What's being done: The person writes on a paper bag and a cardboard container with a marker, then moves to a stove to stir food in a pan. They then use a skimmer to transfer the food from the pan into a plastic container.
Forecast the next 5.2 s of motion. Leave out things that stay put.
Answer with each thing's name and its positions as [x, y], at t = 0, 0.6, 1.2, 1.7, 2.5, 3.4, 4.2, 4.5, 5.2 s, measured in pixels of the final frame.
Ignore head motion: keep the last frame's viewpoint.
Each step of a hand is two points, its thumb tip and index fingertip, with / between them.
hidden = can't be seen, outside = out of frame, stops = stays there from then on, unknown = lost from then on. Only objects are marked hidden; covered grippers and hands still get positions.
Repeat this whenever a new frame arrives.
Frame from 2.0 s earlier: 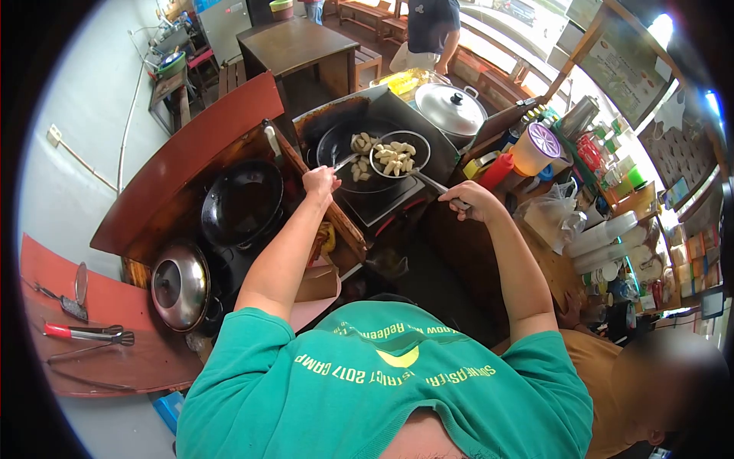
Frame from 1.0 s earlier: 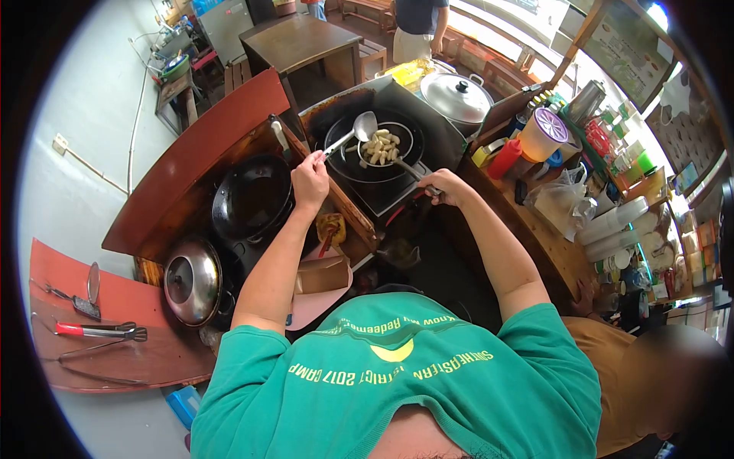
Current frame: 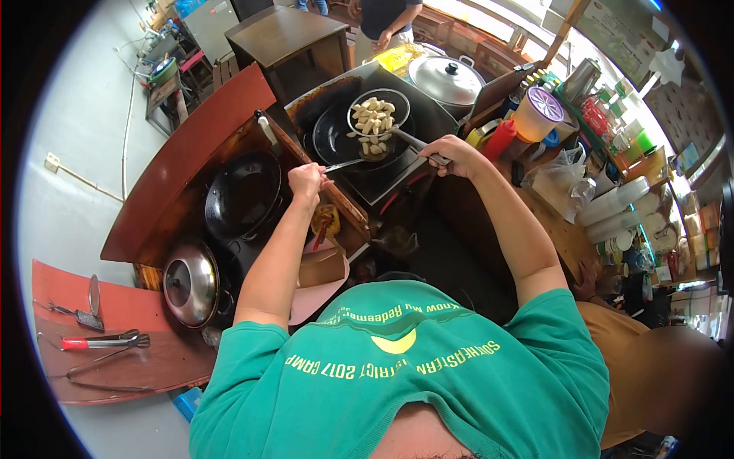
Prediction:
metal ladle with pink handle: [343, 164] [349, 142] [342, 134] [334, 137] [312, 136] [352, 158] [336, 132] [333, 137] [306, 136]
metal mesh skimmer: [392, 129] [403, 146] [403, 148] [391, 148] [390, 139] [393, 131] [397, 148] [386, 147] [382, 142]
pale fried food pieces: [374, 117] [383, 134] [383, 137] [373, 136] [375, 124] [377, 117] [379, 137] [372, 136] [366, 129]
left hand: [318, 161]/[324, 163] [337, 151]/[333, 147] [324, 145]/[320, 142] [310, 147]/[308, 144] [295, 147]/[293, 145] [339, 160]/[339, 159] [319, 143]/[315, 142] [314, 147]/[311, 145] [288, 148]/[289, 146]
right hand: [422, 149]/[426, 152] [431, 164]/[438, 169] [433, 167]/[440, 170] [412, 167]/[417, 170] [408, 165]/[410, 167] [421, 153]/[424, 156] [422, 170]/[428, 173] [409, 168]/[412, 170] [407, 168]/[412, 173]

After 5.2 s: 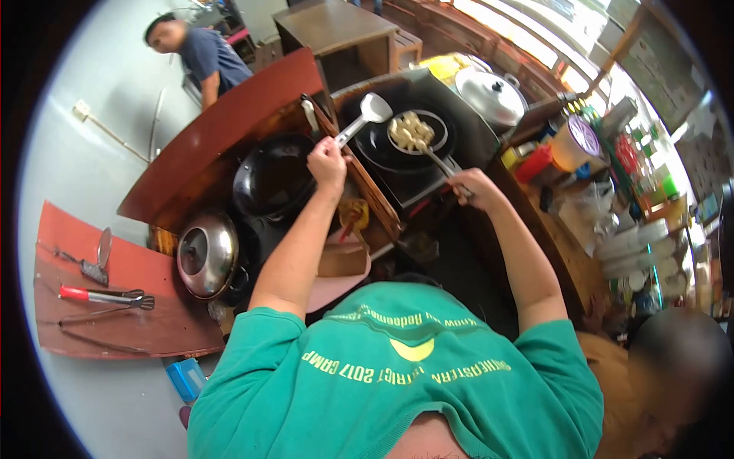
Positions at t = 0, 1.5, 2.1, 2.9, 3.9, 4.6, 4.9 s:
metal ladle with pink handle: [353, 127] [366, 133] [367, 127] [377, 155] [371, 157] stops
metal mesh skimmer: [424, 147] [442, 154] [420, 151] [411, 156] [409, 151] stops
translucent orange plastic container: [572, 147] [572, 147] [572, 147] [572, 147] [572, 145] [590, 135] [487, 173]
round purple lid: [584, 135] [584, 135] [584, 135] [584, 135] [584, 134] [613, 140] [504, 197]
left hand: [334, 136]/[335, 134] [350, 141]/[346, 139] [356, 149]/[351, 145] [368, 159]/[354, 157] [365, 232]/[351, 224] [390, 209]/[383, 199] [474, 173]/[462, 151]
right hand: [449, 176]/[452, 181] [469, 178]/[473, 181] [448, 171]/[452, 175] [419, 175]/[421, 183] [593, 143]/[579, 150] [625, 155]/[616, 145] [499, 178]/[478, 161]

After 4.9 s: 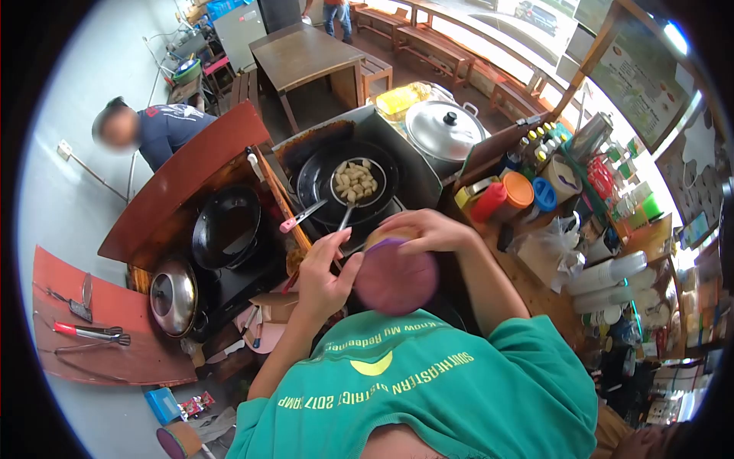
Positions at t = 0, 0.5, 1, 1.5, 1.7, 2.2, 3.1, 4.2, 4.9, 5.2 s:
metal mesh skimmer: [352, 202] [352, 202] [352, 202] [352, 202] [352, 202] [352, 202] [351, 201] [346, 193] [345, 186] [342, 186]
translucent orange plastic container: [390, 243] [274, 303] [231, 332] [223, 297] [223, 293] [252, 271] [451, 248] [462, 244] [471, 270] [476, 283]
round purple lid: [396, 277] [283, 326] [195, 380] [203, 366] [223, 339] [231, 335] hidden [251, 340] stops
pale fried food pieces: [356, 181] [356, 181] [356, 181] [356, 181] [356, 181] [355, 181] [355, 179] [341, 172] [343, 162] [340, 164]
left hand: [359, 253]/[348, 230] [285, 302]/[269, 292] [217, 357]/[210, 356] [211, 364]/[207, 366] [238, 344]/[234, 343] [250, 344]/[244, 339] [335, 236]/[331, 236] [361, 234]/[362, 240] [355, 230]/[356, 235] [354, 230]/[354, 236]
right hand: [401, 249]/[385, 228] [285, 273]/[281, 284] [232, 305]/[234, 305] [233, 268]/[236, 254] [245, 268]/[249, 250] [294, 269]/[307, 234] [497, 254]/[484, 248] [499, 233]/[481, 228] [494, 245]/[482, 242] [492, 254]/[474, 255]

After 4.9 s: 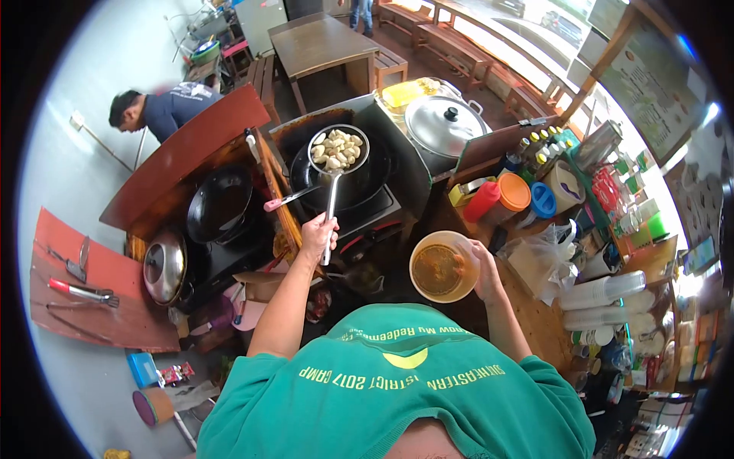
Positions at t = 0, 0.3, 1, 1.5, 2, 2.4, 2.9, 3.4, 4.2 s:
translucent orange plastic container: [444, 266] [443, 280] [440, 280] [443, 280] [446, 275] [446, 265] [442, 254] [440, 255] [423, 220]
right hand: [475, 244]/[463, 240] [470, 253]/[452, 252] [472, 256]/[453, 251] [475, 262]/[456, 252] [480, 258]/[460, 249] [478, 252]/[461, 240] [472, 243]/[459, 233] [471, 245]/[459, 235] [457, 205]/[445, 203]

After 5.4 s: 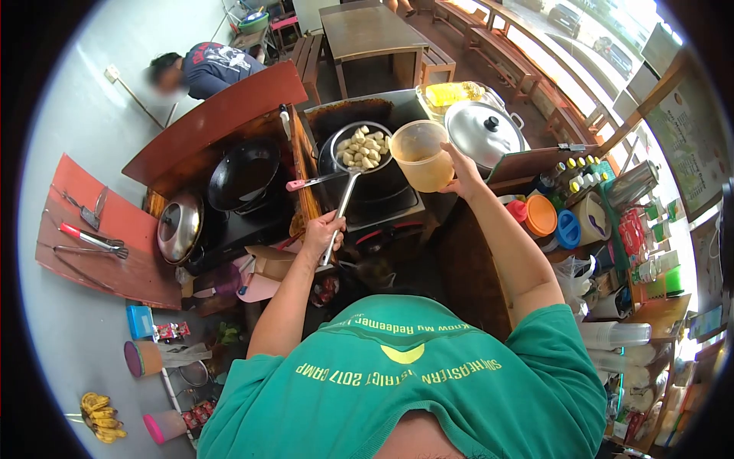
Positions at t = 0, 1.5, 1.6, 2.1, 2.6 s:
metal mesh skimmer: [354, 172] [354, 172] [353, 171] [331, 136] [333, 131]
translucent orange plastic container: [422, 156] [420, 145] [420, 144] [407, 140] [376, 156]
pale fried food pieces: [362, 149] [359, 148] [359, 148] [336, 106] [357, 128]
left hand: [345, 215]/[345, 220] [346, 219]/[346, 221] [346, 218]/[346, 221] [326, 196]/[330, 195] [323, 199]/[319, 187]
right hand: [445, 140]/[439, 150] [439, 126]/[439, 136] [441, 125]/[443, 134] [413, 122]/[426, 135] [378, 124]/[393, 141]

